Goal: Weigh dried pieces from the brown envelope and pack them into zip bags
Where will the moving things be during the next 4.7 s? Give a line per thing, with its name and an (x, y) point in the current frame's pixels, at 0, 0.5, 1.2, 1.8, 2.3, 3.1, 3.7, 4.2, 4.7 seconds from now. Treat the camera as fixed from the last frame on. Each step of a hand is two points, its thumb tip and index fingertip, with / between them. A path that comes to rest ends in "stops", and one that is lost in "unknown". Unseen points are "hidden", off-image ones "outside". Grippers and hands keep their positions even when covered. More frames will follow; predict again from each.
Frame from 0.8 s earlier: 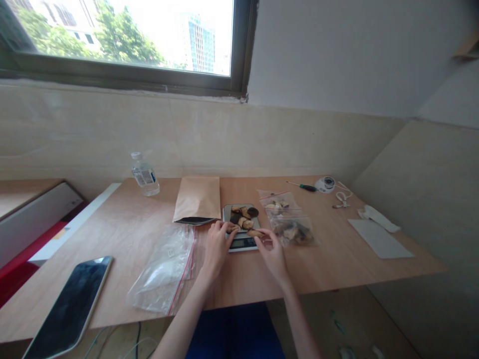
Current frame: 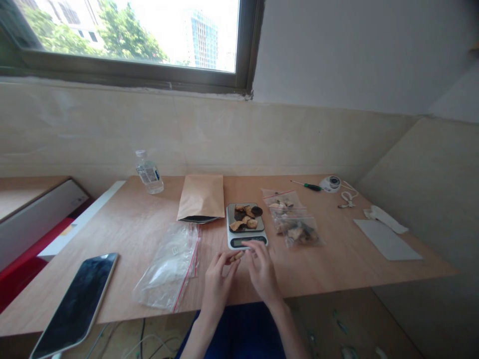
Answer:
clear zip bag with red seal: (167, 271) (167, 271) (198, 255) (217, 268) (206, 244) (213, 242) stops
tan dried slice: (237, 256) (282, 260) (298, 257) stops
bunch of brown dried pieces: (247, 216) (247, 216) (247, 216) (247, 216) (246, 218) (246, 217) (224, 234) (239, 217) (239, 212)
left hand: (236, 261)/(239, 254) (221, 267)/(223, 258) (209, 275)/(209, 271) (199, 272)/(195, 277) (203, 246)/(200, 236) (210, 234)/(209, 241) (209, 234)/(213, 234) unknown
right hand: (248, 252)/(242, 243) (281, 262)/(282, 260) (240, 275)/(236, 264) (244, 262)/(237, 270) (245, 226)/(242, 215) (255, 210)/(252, 210) (225, 225)/(224, 226) (234, 223)/(237, 211) (237, 215)/(236, 206)

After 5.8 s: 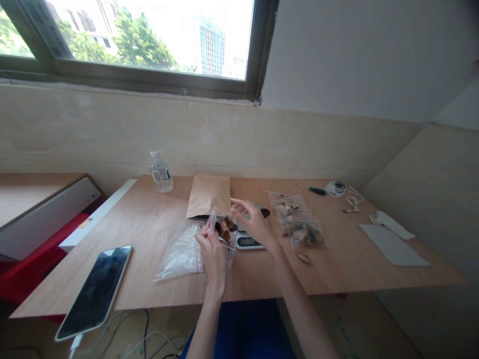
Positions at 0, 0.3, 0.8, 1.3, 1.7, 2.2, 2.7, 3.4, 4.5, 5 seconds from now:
clear zip bag with red seal: (222, 239) (221, 238) (224, 238) (228, 234) (241, 243) (245, 246) (243, 247) stops
bunch of brown dried pieces: (225, 230) (223, 237) (227, 237) (230, 236) (242, 246) (244, 249) (242, 251) stops
left hand: (208, 229)/(211, 234) (206, 230)/(209, 237) (212, 230)/(215, 234) (214, 235)/(215, 230) (220, 231)/(217, 224) (221, 234)/(222, 235) (219, 234)/(221, 237) (221, 238)/(222, 238) (229, 241)/(230, 240) (226, 239)/(227, 239)
right hand: (233, 209)/(230, 200) (260, 214)/(258, 206) (235, 204)/(232, 200) (232, 251)/(240, 222) (259, 233)/(248, 230) (267, 237)/(263, 236) (268, 239)/(264, 241) (253, 236)/(257, 220) (239, 236)/(238, 242) (247, 236)/(247, 241)

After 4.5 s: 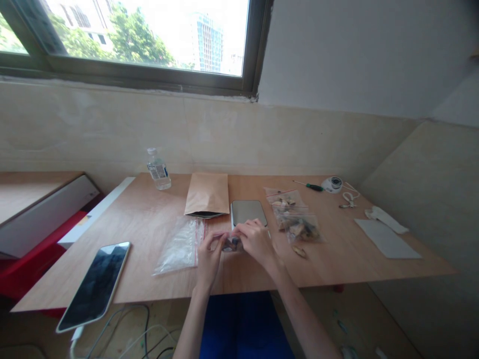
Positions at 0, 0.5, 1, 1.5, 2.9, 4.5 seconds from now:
clear zip bag with red seal: (234, 243) (237, 242) (241, 244) (300, 229) (304, 221) (304, 221)
tan dried slice: (300, 252) (300, 252) (300, 252) (300, 252) (295, 250) (248, 208)
bunch of brown dried pieces: (234, 244) (236, 244) (240, 247) (303, 235) (304, 224) (304, 224)
left hand: (226, 236)/(227, 235) (223, 234)/(225, 234) (220, 230)/(225, 238) (241, 229)/(252, 228) (194, 212)/(202, 204) (208, 210)/(210, 206)
right hand: (236, 231)/(235, 237) (244, 231)/(244, 236) (263, 230)/(259, 237) (326, 208)/(320, 207) (292, 250)/(285, 248) unknown

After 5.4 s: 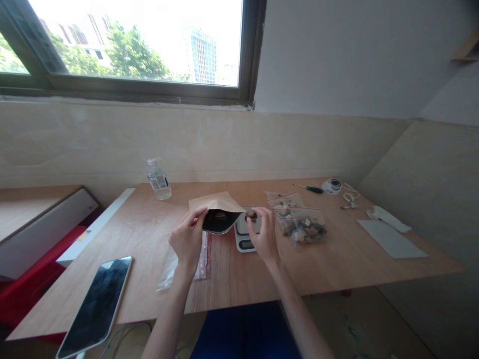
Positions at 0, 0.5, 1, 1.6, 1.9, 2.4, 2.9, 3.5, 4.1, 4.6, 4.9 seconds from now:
left hand: (204, 212)/(204, 209) (210, 225)/(213, 221) (206, 224)/(208, 220) (207, 222)/(209, 218) (208, 220)/(209, 216) (201, 213)/(201, 210) (202, 214)/(202, 211) (202, 214)/(202, 211) (202, 215)/(202, 211) (208, 229)/(210, 224) (206, 232)/(209, 228)

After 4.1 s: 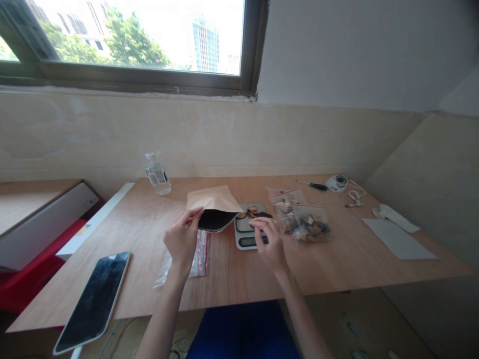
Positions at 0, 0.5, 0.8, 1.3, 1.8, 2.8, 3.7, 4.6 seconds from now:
left hand: (200, 212)/(201, 208) (206, 226)/(209, 222) (204, 230)/(207, 225) (200, 227)/(202, 222) (202, 227)/(205, 223) (192, 216)/(193, 214) (193, 217)/(194, 215) (194, 222)/(196, 218)

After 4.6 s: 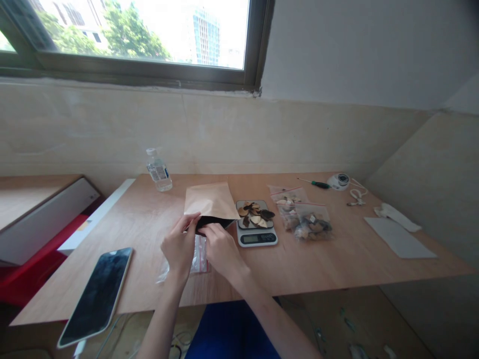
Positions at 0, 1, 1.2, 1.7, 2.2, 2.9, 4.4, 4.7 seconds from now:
brown paper envelope: (211, 203) (204, 194) stops
clear zip bag with red seal: (189, 256) (188, 248) (197, 251) (217, 247) (228, 249) (232, 245) hidden (230, 247)
bunch of dark and tan dried pieces: (255, 214) (255, 214) (255, 214) (255, 214) (256, 214) (251, 217) (249, 209) (230, 244)
left hand: (196, 219)/(198, 215) (195, 244)/(195, 245) (207, 252)/(207, 251) (211, 245)/(209, 249) (220, 238)/(221, 242) (224, 230)/(225, 235) unknown
right hand: (207, 238)/(194, 233) (231, 270)/(218, 267) (224, 261)/(222, 249) (251, 253)/(247, 243) (258, 221)/(258, 213) (251, 216)/(248, 220) (249, 212)/(247, 207) (232, 228)/(226, 217)

